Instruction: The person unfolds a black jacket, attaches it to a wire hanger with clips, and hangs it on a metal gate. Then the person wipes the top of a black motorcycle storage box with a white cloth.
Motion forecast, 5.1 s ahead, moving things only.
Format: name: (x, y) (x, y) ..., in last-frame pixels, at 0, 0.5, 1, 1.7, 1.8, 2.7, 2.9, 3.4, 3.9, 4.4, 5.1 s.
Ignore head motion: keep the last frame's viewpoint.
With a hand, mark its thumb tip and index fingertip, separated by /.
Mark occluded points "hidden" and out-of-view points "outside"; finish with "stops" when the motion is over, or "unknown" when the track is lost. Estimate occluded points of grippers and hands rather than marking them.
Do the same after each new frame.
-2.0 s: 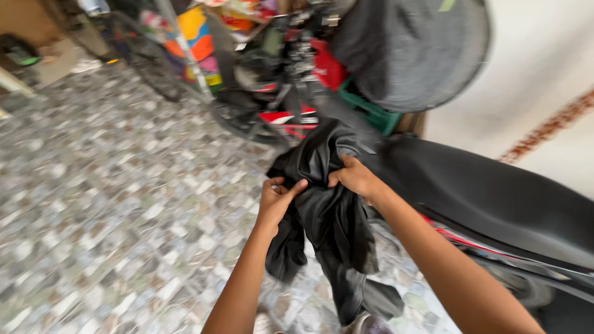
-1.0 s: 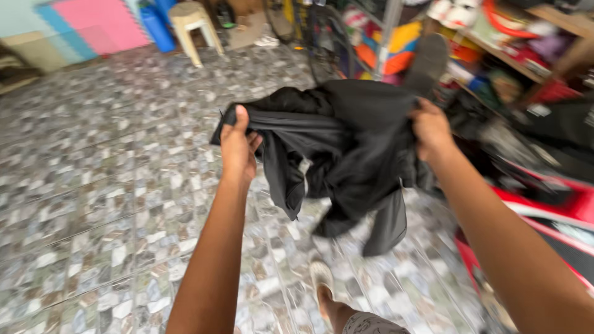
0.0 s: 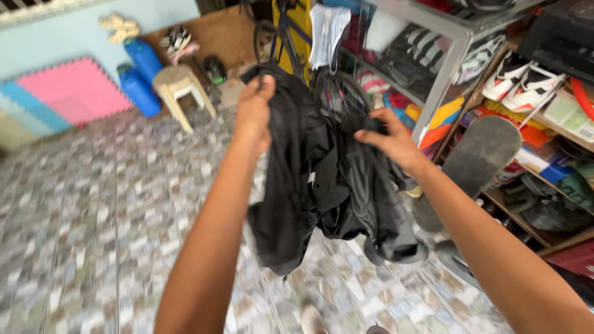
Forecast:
black jacket: (325, 176) (303, 93) (306, 51) (304, 28) (304, 30) (278, 4) outside outside outside outside (307, 8)
left hand: (271, 73)/(277, 70) (277, 20)/(278, 19) outside outside outside outside outside outside outside outside outside
right hand: (358, 135)/(370, 117) (347, 56)/(349, 55) outside outside outside outside outside outside outside outside outside/(365, 9)

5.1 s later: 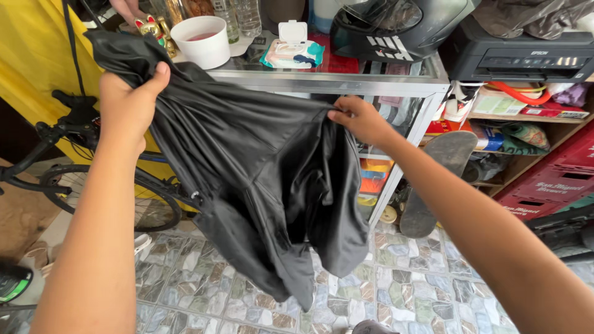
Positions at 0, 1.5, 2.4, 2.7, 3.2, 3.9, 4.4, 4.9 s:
black jacket: (265, 172) (296, 177) (284, 177) (295, 178) (294, 179) (285, 167) (289, 179) (291, 181)
left hand: (162, 67)/(156, 66) (267, 110)/(253, 93) (164, 70)/(150, 63) (164, 73)/(143, 57) (167, 80)/(141, 57) (233, 57)/(214, 45) (155, 72)/(155, 58) (202, 66)/(212, 60)
right hand: (326, 120)/(330, 121) (365, 118)/(361, 124) (385, 125)/(368, 138) (405, 111)/(396, 120) (406, 136)/(402, 126) (306, 202)/(318, 197) (355, 165)/(357, 157) (367, 182)/(363, 164)

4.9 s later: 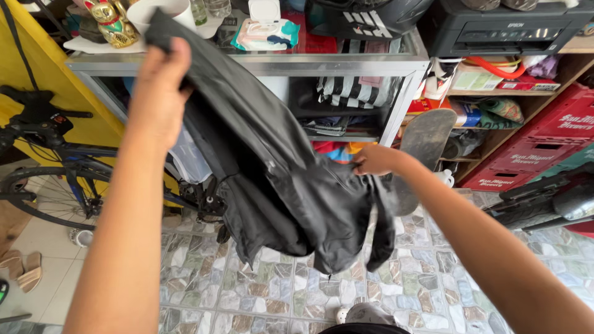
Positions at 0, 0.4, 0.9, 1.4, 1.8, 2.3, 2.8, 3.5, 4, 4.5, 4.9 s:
black jacket: (278, 167) (315, 185) (327, 160) (320, 164) (315, 162) (331, 144) (331, 162) (326, 171) (358, 152) (366, 180) (359, 245)
left hand: (179, 44)/(189, 37) (326, 99)/(314, 98) (276, 172)/(272, 168) (242, 157)/(247, 158) (264, 155)/(271, 153) (314, 190)/(306, 177) (272, 185)/(262, 186) (293, 158)/(279, 137) (303, 140)/(300, 142) (330, 147)/(329, 153) (413, 144)/(412, 153)
right hand: (353, 165)/(349, 147) (321, 86)/(319, 66) (375, 4)/outside (364, 30)/(354, 15) (372, 21)/(368, 25) outside outside (374, 26)/outside (380, 44)/(428, 22) (434, 79)/(482, 58) (440, 212)/(442, 188)

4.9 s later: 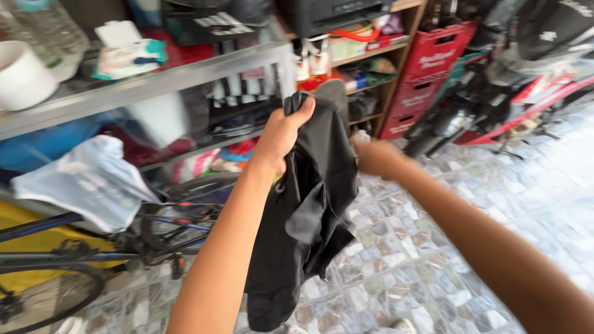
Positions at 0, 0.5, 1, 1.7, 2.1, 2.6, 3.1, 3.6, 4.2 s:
black jacket: (302, 204) (355, 189) (467, 187) (569, 233) outside outside outside outside outside
left hand: (311, 101)/(316, 113) (423, 55)/(423, 71) (523, 137)/(529, 102) outside outside outside outside outside outside
right hand: (364, 165)/(359, 146) (415, 214)/(400, 206) outside outside outside outside outside outside outside

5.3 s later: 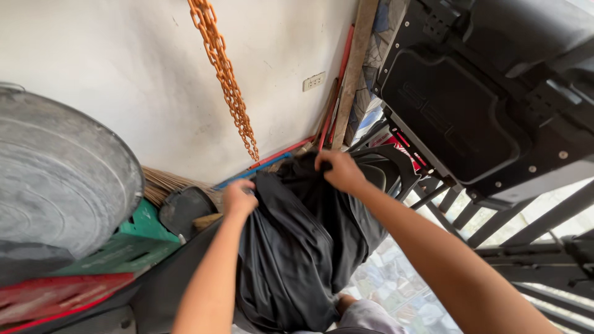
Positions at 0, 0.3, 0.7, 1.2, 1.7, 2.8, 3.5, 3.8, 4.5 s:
black jacket: (302, 237) (305, 219) (313, 230) (301, 199) stops
wire hanger with metal clips: outside outside outside outside outside outside outside outside (294, 49)
left hand: (254, 200)/(252, 186) (240, 155)/(245, 144) (287, 190)/(274, 176) (242, 25)/(241, 20) (255, 5)/outside outside outside outside (253, 40)/(256, 42)
right hand: (329, 173)/(319, 165) (328, 134)/(325, 118) (315, 177)/(307, 159) (288, 21)/(287, 17) outside outside outside outside outside/(281, 4)

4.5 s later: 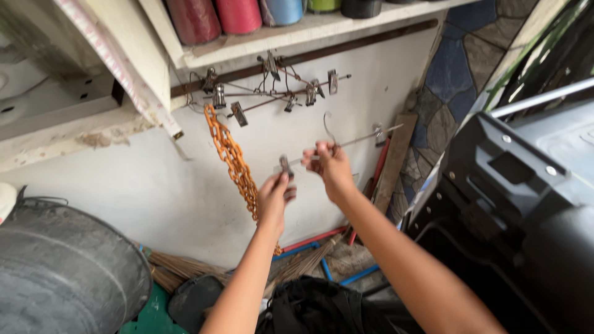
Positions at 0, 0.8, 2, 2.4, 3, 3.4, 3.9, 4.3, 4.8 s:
black jacket: (325, 311) (325, 311) (325, 311) (325, 311) (325, 311) outside outside outside outside
wire hanger with metal clips: (334, 148) outside outside outside (264, 330) (328, 309) (330, 320) stops
left hand: (283, 176)/(287, 174) (266, 303)/(271, 300) outside outside (265, 299)/(269, 289) outside/(264, 324) outside outside outside
right hand: (321, 144)/(318, 146) (300, 314)/(289, 308) (317, 283)/(316, 298) (329, 276)/(330, 288) outside (334, 315)/(336, 313) (342, 333)/(345, 333) outside outside

